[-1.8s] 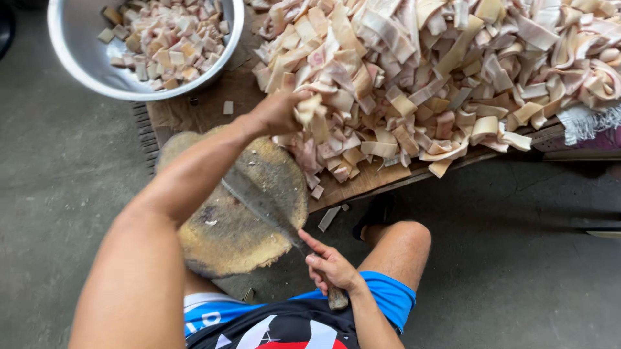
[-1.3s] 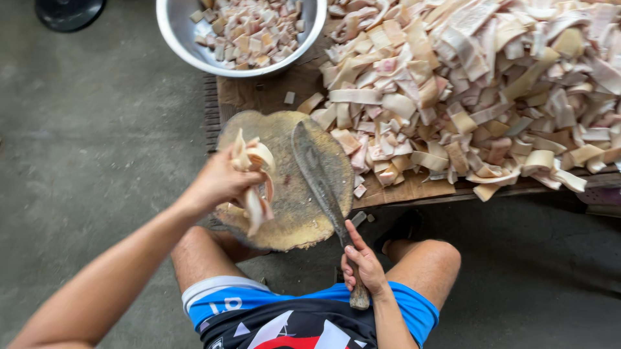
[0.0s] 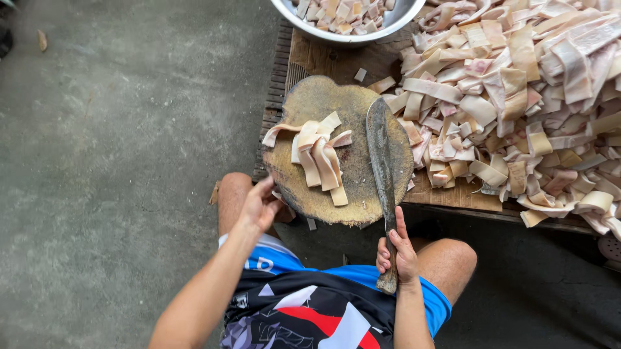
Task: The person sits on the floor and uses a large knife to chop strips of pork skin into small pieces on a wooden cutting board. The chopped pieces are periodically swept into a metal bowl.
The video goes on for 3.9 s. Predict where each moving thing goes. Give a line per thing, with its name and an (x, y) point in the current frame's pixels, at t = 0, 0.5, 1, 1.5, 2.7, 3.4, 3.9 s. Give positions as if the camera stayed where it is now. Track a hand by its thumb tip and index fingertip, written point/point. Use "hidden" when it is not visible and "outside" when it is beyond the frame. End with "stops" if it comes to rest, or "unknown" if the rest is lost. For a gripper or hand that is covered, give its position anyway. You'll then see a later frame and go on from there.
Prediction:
large knife with wooden handle: (385, 189) (385, 189) (382, 188) (389, 195) (377, 197) (357, 167) (362, 169)
bunch of pork skin strips: (315, 155) (315, 155) (319, 152) (317, 155) (290, 125) stops
short pork skin piece: (277, 196) (260, 196) hidden hidden hidden hidden hidden
pinkish pork skin strip: hidden hidden hidden hidden (355, 154) (333, 174) (337, 176)
left hand: (269, 180)/(275, 178) (253, 198)/(244, 186) (321, 166)/(314, 145) (329, 140)/(312, 124) (347, 142)/(348, 131) (315, 174)/(316, 167) (310, 176)/(311, 171)
right hand: (394, 232)/(400, 208) (394, 230)/(398, 205) (389, 230)/(392, 207) (397, 233)/(392, 214) (374, 240)/(384, 221) (352, 228)/(362, 204) (357, 228)/(367, 203)

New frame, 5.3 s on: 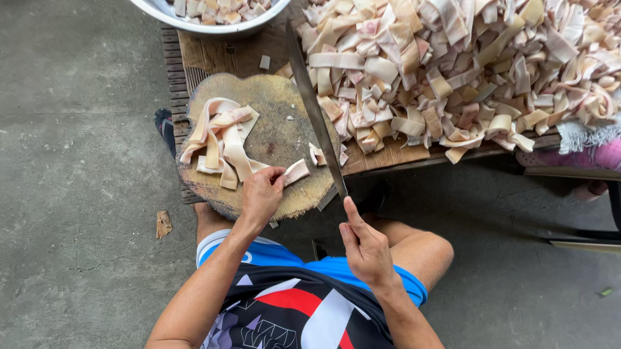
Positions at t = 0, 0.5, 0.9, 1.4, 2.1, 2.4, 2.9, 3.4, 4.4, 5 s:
large knife with wooden handle: (323, 136) (312, 142) (304, 178) (388, 170) (345, 191) (344, 189) (354, 177) (325, 163) (321, 161) (325, 157)
long white pork skin strip: hidden hidden hidden hidden hidden (248, 103) (304, 155) (294, 161) (286, 163) (284, 165)
left hand: (284, 176)/(283, 169) (285, 175)/(284, 169) (286, 174)/(285, 170) (327, 160)/(319, 152) (261, 95)/(250, 93) (252, 108)/(246, 113) (280, 158)/(274, 152) (263, 167)/(265, 162) (266, 174)/(265, 167) (272, 174)/(275, 167)
right hand: (344, 228)/(350, 199) (337, 230)/(341, 201) (322, 236)/(323, 209) (377, 239)/(394, 211) (353, 238)/(358, 212) (349, 236)/(356, 209) (354, 235)/(363, 208) (340, 224)/(346, 197) stops

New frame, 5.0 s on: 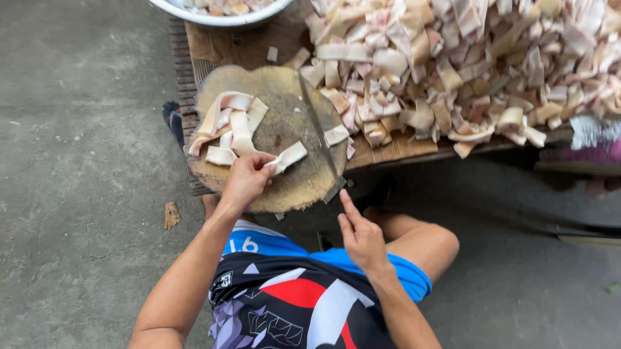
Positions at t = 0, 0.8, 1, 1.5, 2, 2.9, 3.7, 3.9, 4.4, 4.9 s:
large knife with wooden handle: (327, 150) (320, 140) (309, 158) (303, 157) (401, 150) (376, 183) (356, 192) (357, 172) (330, 166) (337, 174)
pink-tipped pork skin strip: hidden hidden hidden hidden hidden hidden (308, 151) (303, 162) (298, 162) (303, 153)
left hand: (274, 167)/(277, 161) (287, 159)/(285, 153) (287, 160)/(282, 146) (288, 159)/(285, 152) (348, 147)/(333, 119) outside (302, 142)/(295, 134) (293, 158)/(286, 151) (291, 173)/(282, 164) (305, 146)/(306, 145)
right hand: (341, 217)/(344, 191) (340, 233)/(347, 206) (327, 223)/(328, 197) (320, 221)/(322, 196) (381, 231)/(401, 204) (369, 241)/(382, 215) (359, 239)/(368, 211) (359, 238)/(370, 209) (342, 234)/(351, 206) (345, 241)/(355, 213)

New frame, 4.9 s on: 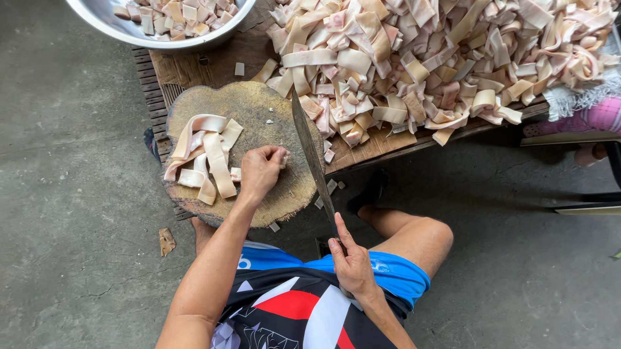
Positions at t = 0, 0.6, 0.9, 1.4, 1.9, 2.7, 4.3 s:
large knife with wooden handle: (317, 176) (292, 171) (298, 159) (301, 153) (295, 160) (293, 143) (332, 191)
pink-tipped pork skin strip: (282, 159) (283, 174) (278, 181) (278, 176) (278, 179) (277, 179) hidden
left hand: (284, 152)/(285, 151) (272, 187)/(264, 173) (268, 189)/(263, 177) (267, 184)/(264, 179) (267, 185)/(264, 176) (267, 183)/(263, 170) outside
right hand: (332, 242)/(340, 213) (317, 243)/(320, 214) (321, 241)/(326, 212) (322, 229)/(323, 202) (317, 225)/(318, 196) (320, 243)/(324, 216) (338, 241)/(344, 214)

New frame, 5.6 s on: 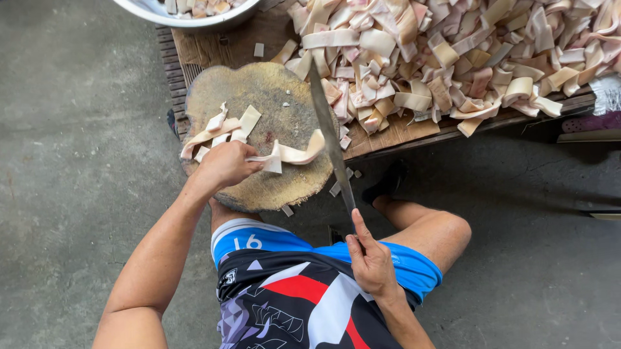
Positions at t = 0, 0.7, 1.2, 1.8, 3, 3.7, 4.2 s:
large knife with wooden handle: (338, 165) (288, 191) (282, 179) (326, 147) (337, 114) (312, 117) (307, 117)
bunch of pork skin strips: (221, 134) (221, 134) (226, 151) (217, 132) stops
cream pork skin strip: (291, 154) (302, 154) (304, 155) (301, 155) (290, 155) (288, 157) (282, 161)
left hand: (262, 168)/(256, 161) (262, 168)/(254, 165) (212, 133)/(208, 137) (279, 166)/(275, 158) (262, 170)/(259, 161) (261, 167)/(264, 164) (261, 166)/(266, 163)
right hand: (350, 239)/(357, 209) (327, 263)/(322, 231) (315, 241)/(313, 211) (339, 206)/(345, 179) (356, 210)/(366, 180) (336, 208)/(342, 182) (334, 208)/(337, 180)

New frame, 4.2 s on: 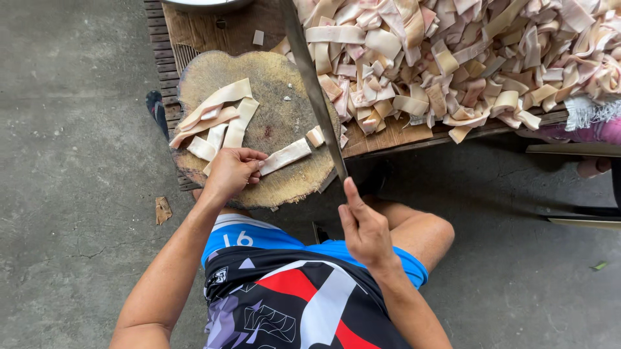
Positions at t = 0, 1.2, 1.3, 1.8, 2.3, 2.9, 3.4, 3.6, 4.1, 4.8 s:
large knife with wooden handle: (322, 114) (295, 159) (297, 157) (291, 163) (284, 163) (388, 152) (347, 173) (342, 169) (343, 172) (328, 130)
long pale pork skin strip: (217, 100) (217, 100) (217, 100) (217, 100) (217, 100) (217, 100) (217, 100) (252, 83) (263, 82) (293, 152)
left hand: (262, 160)/(267, 158) (270, 158)/(274, 154) (269, 158)/(273, 153) (271, 155)/(272, 151) (268, 158)/(267, 155) (323, 131)/(319, 117) outside (248, 96)/(235, 77) (251, 76)/(248, 65) (267, 161)/(266, 149)
right hand: (343, 208)/(351, 180) (314, 218)/(312, 191) (318, 221)/(319, 193) (311, 224)/(312, 195) (308, 226)/(308, 197) (378, 225)/(394, 197) (352, 225)/(357, 196) (350, 218)/(355, 191) (351, 219)/(357, 193) (343, 206)/(350, 178)

